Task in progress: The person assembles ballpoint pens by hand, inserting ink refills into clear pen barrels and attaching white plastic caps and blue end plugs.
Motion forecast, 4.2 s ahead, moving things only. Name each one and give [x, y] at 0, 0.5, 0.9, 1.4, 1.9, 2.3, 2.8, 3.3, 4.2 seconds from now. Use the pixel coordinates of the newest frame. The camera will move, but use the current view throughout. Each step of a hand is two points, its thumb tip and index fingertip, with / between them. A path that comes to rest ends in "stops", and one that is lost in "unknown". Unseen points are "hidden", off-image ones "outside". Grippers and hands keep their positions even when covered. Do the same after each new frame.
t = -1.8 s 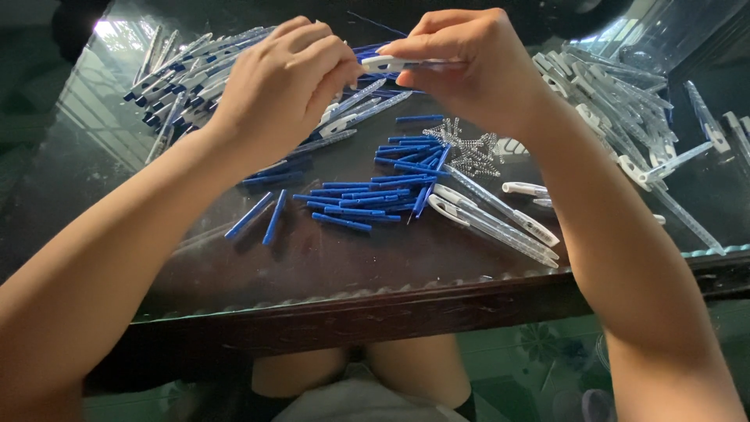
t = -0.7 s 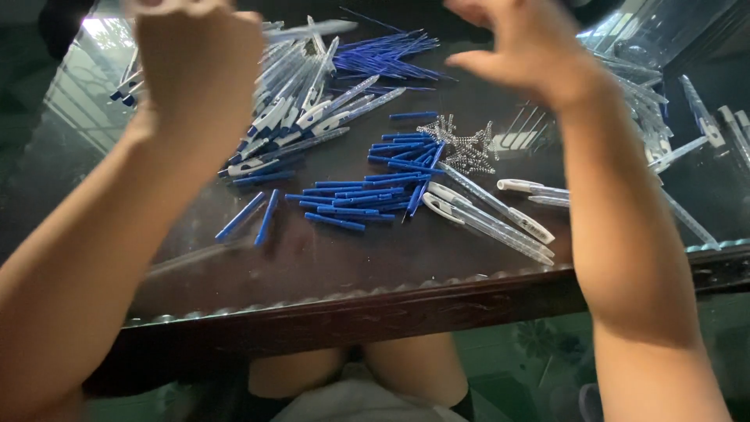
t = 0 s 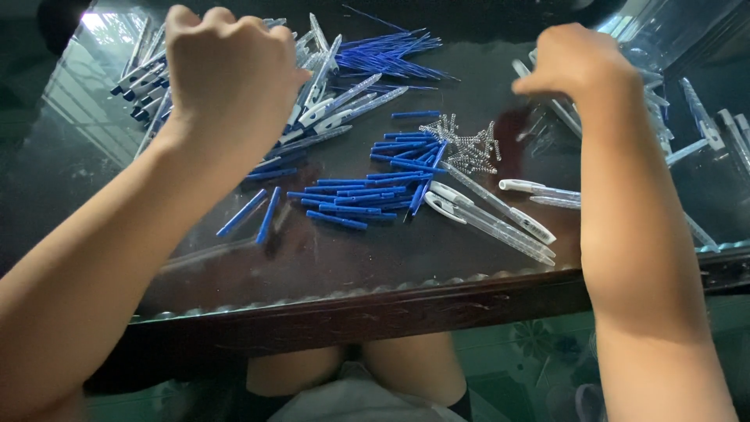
clear pen barrel with white clip: [548, 98] [469, 92] [469, 100] [468, 89] [467, 77] [466, 70] [427, 97] [460, 92] [399, 93]
small metal spring: hidden hidden hidden [452, 117] [457, 107] [447, 107] [412, 113] [409, 119] [396, 105]
left hand: [307, 66]/[264, 62] [345, 91]/[313, 98] [355, 106]/[323, 108] [362, 119]/[328, 123] [365, 127]/[333, 130] [384, 128]/[356, 120] [405, 111]/[401, 120] [400, 112]/[386, 112] [402, 101]/[372, 104]
right hand: [514, 85]/[556, 85] [448, 122]/[456, 121] [450, 129]/[456, 131] [454, 111]/[451, 111] [456, 103]/[460, 105] [452, 102]/[450, 104] [419, 132]/[408, 134] [440, 119]/[446, 123] [410, 102]/[391, 103]

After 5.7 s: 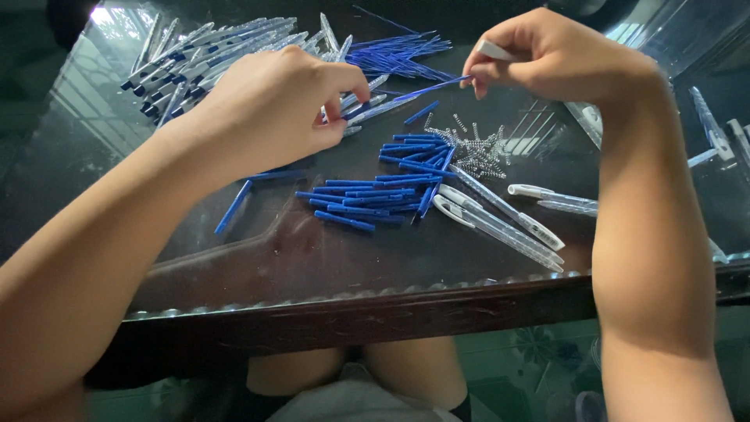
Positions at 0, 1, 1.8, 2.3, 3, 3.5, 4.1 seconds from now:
clear pen barrel with white clip: [499, 53] [489, 52] [446, 65] [445, 61] [421, 54] [431, 56] [431, 66]
blue plastic plug tube: [346, 102] [351, 52] [341, 28] [349, 30] [362, 32] [376, 73] hidden
thin blue ink refill: [416, 93] [413, 80] [388, 63] [383, 24] hidden hidden hidden
left hand: [329, 118]/[360, 100] [346, 57]/[352, 15] [331, 18]/outside outside [348, 31]/[361, 18] [372, 71]/[363, 94] [389, 75]/[376, 69]
right hand: [474, 76]/[472, 94] [467, 75]/[458, 83] [419, 83]/[411, 89] [428, 78]/[402, 76] [420, 67]/[401, 66] [411, 70]/[406, 47] [397, 85]/[394, 52]

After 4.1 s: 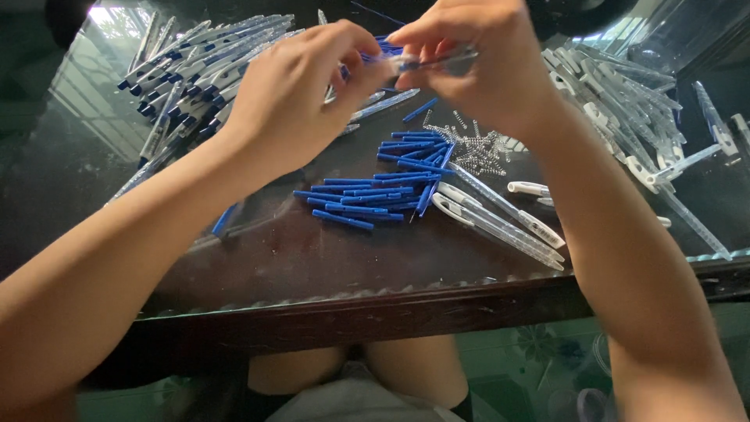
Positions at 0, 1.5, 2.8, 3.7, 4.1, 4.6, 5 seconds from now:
clear pen barrel with white clip: hidden [505, 54] [432, 74] [459, 40] [449, 73] [455, 67] [492, 37]
blue plastic plug tube: [225, 218] [225, 218] [225, 218] [225, 218] [223, 213] [309, 162] [333, 116]
left hand: [386, 70]/[373, 64] [329, 97]/[305, 88] [382, 70]/[356, 71] [304, 145]/[223, 155] [226, 194]/[212, 179] [295, 178]/[275, 175] [330, 130]/[347, 115]
right hand: [394, 80]/[391, 47] [511, 57]/[509, 68] [440, 83]/[411, 80] [416, 49]/[430, 56] [429, 86]/[415, 75] [436, 78]/[445, 72] [461, 64]/[455, 56]

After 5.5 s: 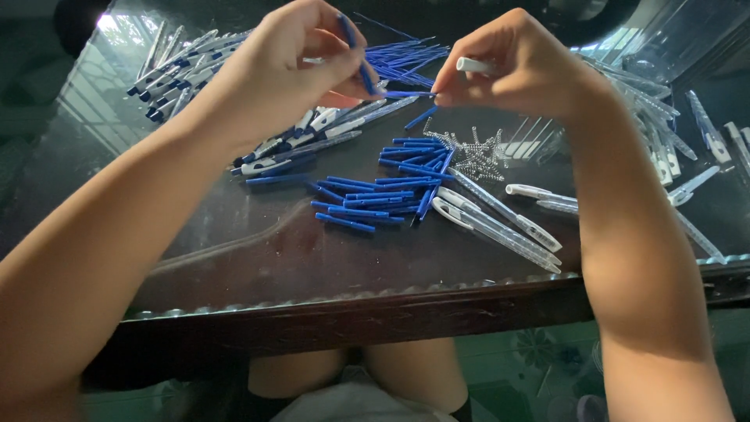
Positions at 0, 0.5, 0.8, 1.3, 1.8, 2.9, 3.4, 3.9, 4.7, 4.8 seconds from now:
clear pen barrel with white clip: [478, 66] [484, 57] [451, 73] [452, 66] [442, 58] [419, 73] [414, 74] [422, 80] stops
blue plastic plug tube: [356, 54] [348, 40] [338, 30] [346, 26] [355, 20] [365, 81] hidden hidden hidden hidden
thin blue ink refill: [405, 94] [408, 77] [385, 68] [375, 24] [391, 38] hidden hidden hidden hidden hidden
left hand: [354, 58]/[361, 52] [350, 43]/[349, 36] [344, 32]/[339, 33] outside outside [383, 94]/[343, 91] [373, 51]/[361, 134] [379, 66]/[382, 121] [374, 96]/[353, 110] [372, 97]/[358, 94]
right hand: [447, 100]/[435, 96] [437, 93]/[439, 88] [403, 96]/[401, 83] [431, 80]/[406, 68] [416, 76]/[393, 37] [405, 84]/[392, 62] [399, 83]/[394, 64] [400, 97]/[389, 56] [412, 87]/[398, 44] [410, 88]/[398, 46]

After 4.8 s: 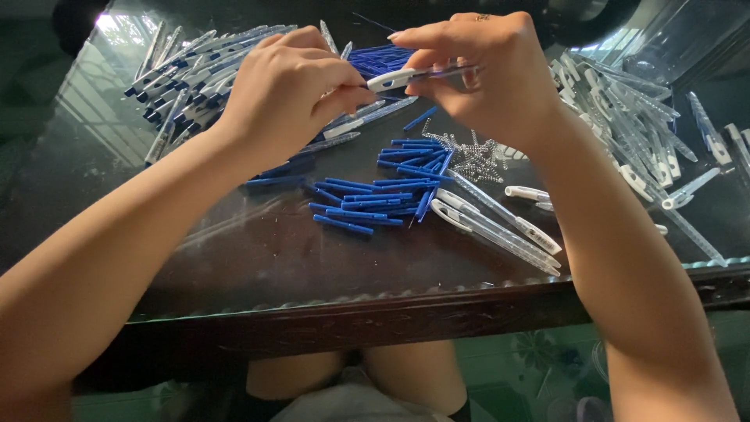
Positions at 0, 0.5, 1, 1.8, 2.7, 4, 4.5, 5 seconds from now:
clear pen barrel with white clip: [424, 74] [404, 84] hidden hidden hidden hidden hidden hidden
clear pen barrel with white clip: hidden hidden [540, 89] [440, 104] [418, 87] [464, 66] [497, 34] [492, 42]
blue plastic plug tube: [275, 181] [275, 181] [275, 181] [275, 181] [275, 181] [275, 181] [263, 180] [339, 105]
thin blue ink refill: hidden hidden hidden hidden hidden [410, 75] [423, 40] [412, 81]
small metal spring: hidden hidden hidden [422, 124] [384, 86] hidden hidden hidden
left hand: [370, 94]/[356, 91] [363, 67]/[363, 65] [224, 101]/[232, 90] [348, 98]/[322, 92] [379, 80]/[375, 80] [311, 169]/[309, 172] [277, 167]/[268, 182] [338, 116]/[346, 105]
right hand: [408, 85]/[395, 43] [399, 101]/[380, 31] [522, 94]/[531, 80] [430, 127]/[429, 122] [411, 107]/[393, 95] [441, 80]/[449, 78] [468, 51]/[469, 50] [461, 80]/[458, 81]

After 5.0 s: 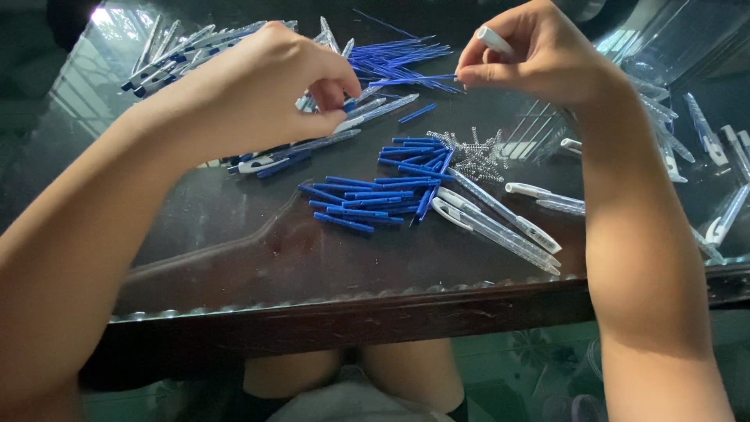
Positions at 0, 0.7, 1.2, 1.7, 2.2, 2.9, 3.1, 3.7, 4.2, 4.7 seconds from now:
clear pen barrel with white clip: [497, 42] [489, 48] [466, 66] [474, 52] [478, 62] [472, 60] [473, 60] [411, 78] [411, 74] [445, 46]
blue plastic plug tube: [349, 104] [356, 101] [337, 78] [316, 50] [322, 57] [322, 63] [323, 62] [341, 86] [339, 74] [363, 41]
thin blue ink refill: [415, 80] [404, 90] [404, 86] [398, 46] [399, 54] [397, 60] [397, 60] hidden hidden hidden
left hand: [341, 115]/[349, 104] [345, 110]/[356, 102] [372, 87]/[370, 99] [355, 52]/[349, 60] [357, 58]/[348, 69] [356, 63]/[351, 71] [355, 62]/[349, 70] [387, 113]/[370, 59] [389, 109]/[374, 26] [343, 46]/[326, 37]
right hand: [465, 79]/[462, 80] [454, 82]/[453, 86] [434, 90]/[432, 86] [465, 78]/[451, 74] [451, 85]/[436, 69] [449, 85]/[432, 61] [448, 85]/[431, 60] [398, 97]/[391, 65] [389, 86]/[391, 60] [417, 58]/[428, 38]

